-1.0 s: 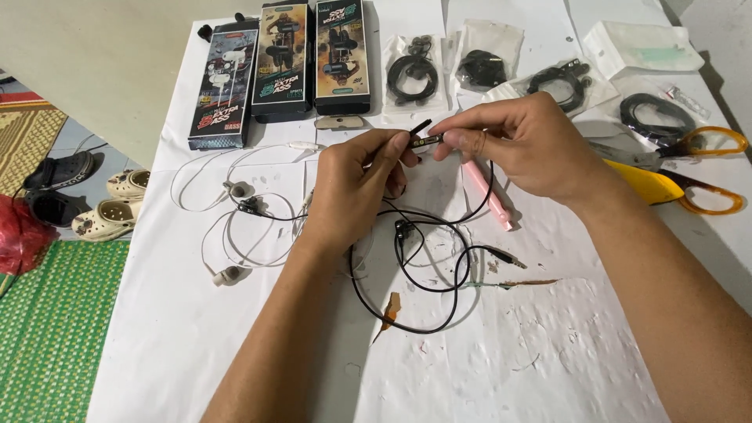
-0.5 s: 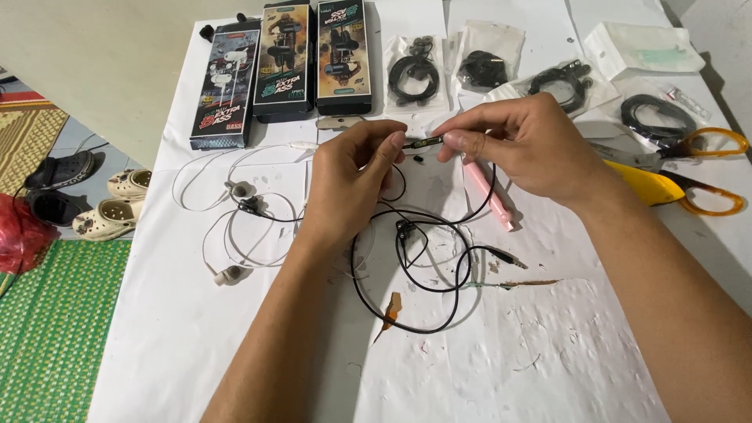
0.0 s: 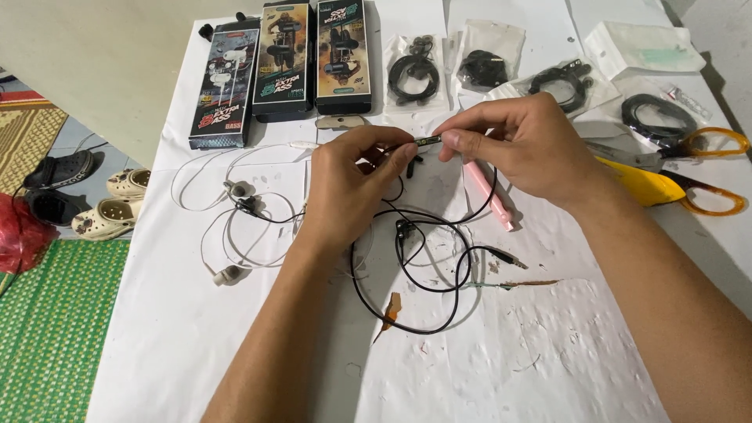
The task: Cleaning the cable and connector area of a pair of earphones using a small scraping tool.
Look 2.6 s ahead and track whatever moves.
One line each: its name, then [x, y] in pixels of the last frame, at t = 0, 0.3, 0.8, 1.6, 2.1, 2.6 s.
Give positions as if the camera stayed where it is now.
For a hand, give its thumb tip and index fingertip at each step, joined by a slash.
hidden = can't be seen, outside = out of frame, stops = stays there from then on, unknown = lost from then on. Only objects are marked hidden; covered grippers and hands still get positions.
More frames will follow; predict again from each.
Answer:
left hand: [411, 155]/[410, 145] [407, 150]/[401, 150] [416, 166]/[414, 157] [421, 173]/[415, 169] [416, 171]/[414, 157] [410, 173]/[415, 158]
right hand: [450, 145]/[439, 135] [438, 166]/[430, 143] [443, 159]/[431, 143] [436, 160]/[433, 150] [437, 162]/[430, 143] [444, 159]/[438, 150]

